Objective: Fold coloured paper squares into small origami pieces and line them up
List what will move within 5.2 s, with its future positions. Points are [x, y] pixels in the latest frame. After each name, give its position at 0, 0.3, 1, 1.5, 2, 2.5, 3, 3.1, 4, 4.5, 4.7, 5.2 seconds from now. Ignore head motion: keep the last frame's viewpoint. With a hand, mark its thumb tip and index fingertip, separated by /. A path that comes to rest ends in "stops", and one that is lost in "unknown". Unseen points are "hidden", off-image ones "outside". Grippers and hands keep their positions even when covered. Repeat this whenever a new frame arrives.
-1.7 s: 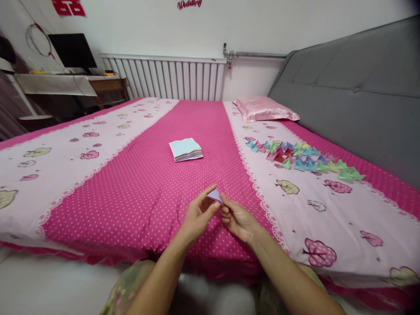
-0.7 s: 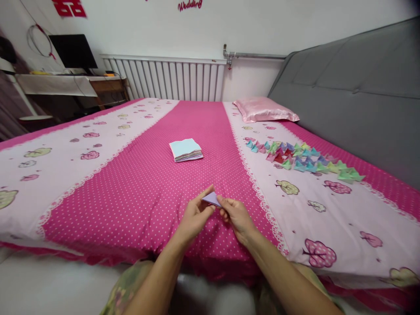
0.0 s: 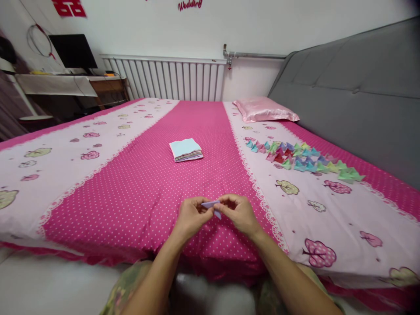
purple origami paper: [212, 207] [215, 201] [217, 210] [221, 217] [215, 205] [219, 199] [217, 201] [217, 202] [211, 203] [216, 202] [214, 200] [211, 200]
left hand: [216, 209]/[215, 209] [222, 205]/[219, 207] [221, 209]/[216, 219] [224, 213]/[217, 222] [220, 205]/[214, 212] [218, 201]/[219, 195] [218, 201]/[220, 191] [218, 201]/[220, 192] [214, 205]/[218, 195] [217, 201]/[215, 190] [214, 202]/[211, 189] [220, 207]/[209, 188]
right hand: [216, 204]/[216, 204] [219, 200]/[221, 203] [217, 202]/[218, 207] [217, 202]/[220, 209] [218, 199]/[218, 205] [223, 194]/[222, 202] [221, 196]/[219, 204] [221, 196]/[219, 204] [212, 210]/[214, 192] [221, 203]/[214, 198] [222, 205]/[212, 197] [218, 203]/[213, 194]

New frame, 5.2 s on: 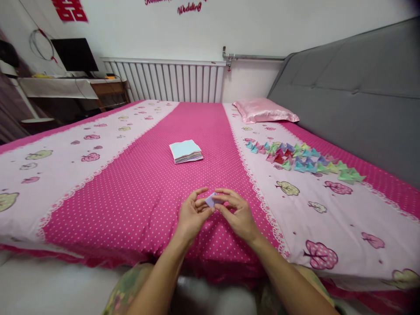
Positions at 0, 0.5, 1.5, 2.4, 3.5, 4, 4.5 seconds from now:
purple origami paper: [211, 201] [215, 205] [219, 205] [217, 199] [218, 208] [215, 202] [213, 202]
left hand: [220, 209]/[209, 190] [222, 212]/[217, 206] [226, 212]/[225, 221] [222, 206]/[224, 214] [225, 213]/[222, 219] [225, 207]/[223, 211] [218, 205]/[213, 198]
right hand: [218, 204]/[213, 195] [218, 203]/[217, 205] [221, 199]/[221, 207] [222, 199]/[220, 203] [220, 202]/[223, 209] [220, 200]/[223, 209] [217, 204]/[214, 203]

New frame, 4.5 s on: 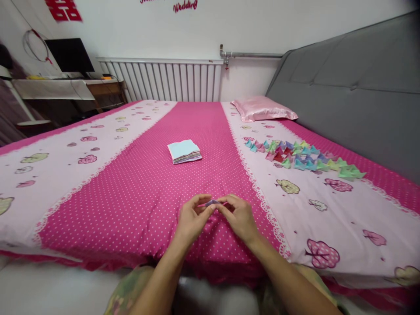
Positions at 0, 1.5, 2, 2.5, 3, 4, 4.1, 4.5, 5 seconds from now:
left hand: [217, 206]/[212, 199] [215, 207]/[217, 204] [210, 202]/[210, 198] [205, 198]/[205, 194] [206, 197]/[206, 194] [204, 198]/[204, 195] [205, 198]/[205, 194] [212, 203]/[213, 198] [218, 209]/[217, 200]
right hand: [216, 205]/[213, 204] [218, 205]/[214, 204] [222, 202]/[219, 201] [225, 202]/[222, 196] [220, 206]/[215, 199] [216, 211]/[212, 191] [219, 207]/[216, 188] [220, 202]/[218, 194] [221, 202]/[219, 197]

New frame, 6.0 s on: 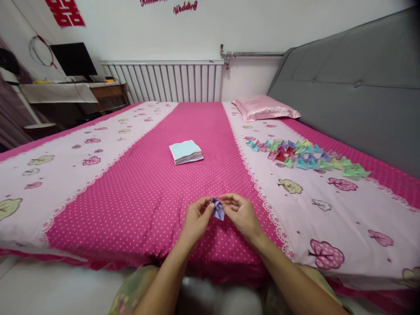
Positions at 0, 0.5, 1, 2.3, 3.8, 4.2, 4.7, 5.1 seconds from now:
purple origami paper: [217, 208] [215, 214] [217, 214] [217, 213] [216, 212] [216, 213] [209, 205] [211, 206]
left hand: [217, 204]/[219, 200] [214, 212]/[214, 201] [216, 212]/[216, 202] [218, 213]/[214, 203] [215, 212]/[213, 204] [215, 211]/[213, 202] [206, 206]/[205, 199] [209, 204]/[207, 198]
right hand: [221, 206]/[219, 199] [219, 208]/[216, 200] [219, 213]/[215, 200] [218, 211]/[217, 201] [218, 209]/[215, 205] [218, 211]/[216, 203] [215, 211]/[217, 206] [216, 209]/[217, 208]

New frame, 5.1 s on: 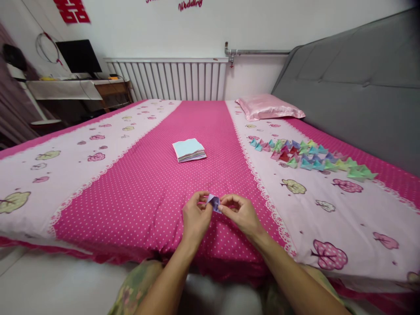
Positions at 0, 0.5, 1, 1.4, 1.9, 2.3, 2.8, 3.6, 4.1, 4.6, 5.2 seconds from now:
purple origami paper: [214, 203] [216, 203] [215, 199] [222, 199] [214, 208] [214, 206] [213, 206] [215, 205] [213, 207] stops
left hand: [212, 202]/[210, 195] [215, 204]/[212, 196] [214, 203]/[213, 199] [222, 203]/[218, 198] [215, 196]/[220, 190] [218, 201]/[221, 190] [217, 202]/[221, 192] [213, 195]/[222, 192] [212, 194]/[223, 192] [210, 195]/[219, 195] [207, 194]/[217, 193]
right hand: [219, 206]/[220, 205] [222, 201]/[219, 203] [219, 206]/[215, 199] [226, 203]/[220, 196] [221, 208]/[212, 203] [222, 207]/[216, 199] [222, 206]/[215, 201] [220, 206]/[214, 203] [219, 208]/[214, 207] [218, 209]/[216, 194] [227, 203]/[221, 199]

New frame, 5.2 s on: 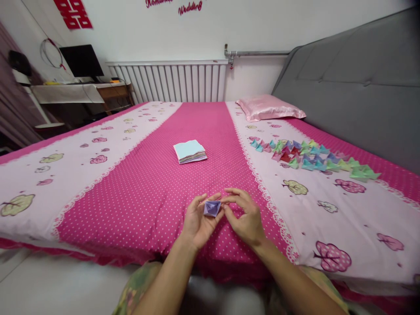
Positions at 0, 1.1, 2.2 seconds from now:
purple origami paper: [212, 208] [212, 209] [222, 197]
left hand: [208, 196]/[218, 194] [212, 197]/[219, 195] [222, 196]/[226, 193]
right hand: [228, 205]/[222, 201] [220, 209]/[215, 206] [228, 200]/[223, 196]

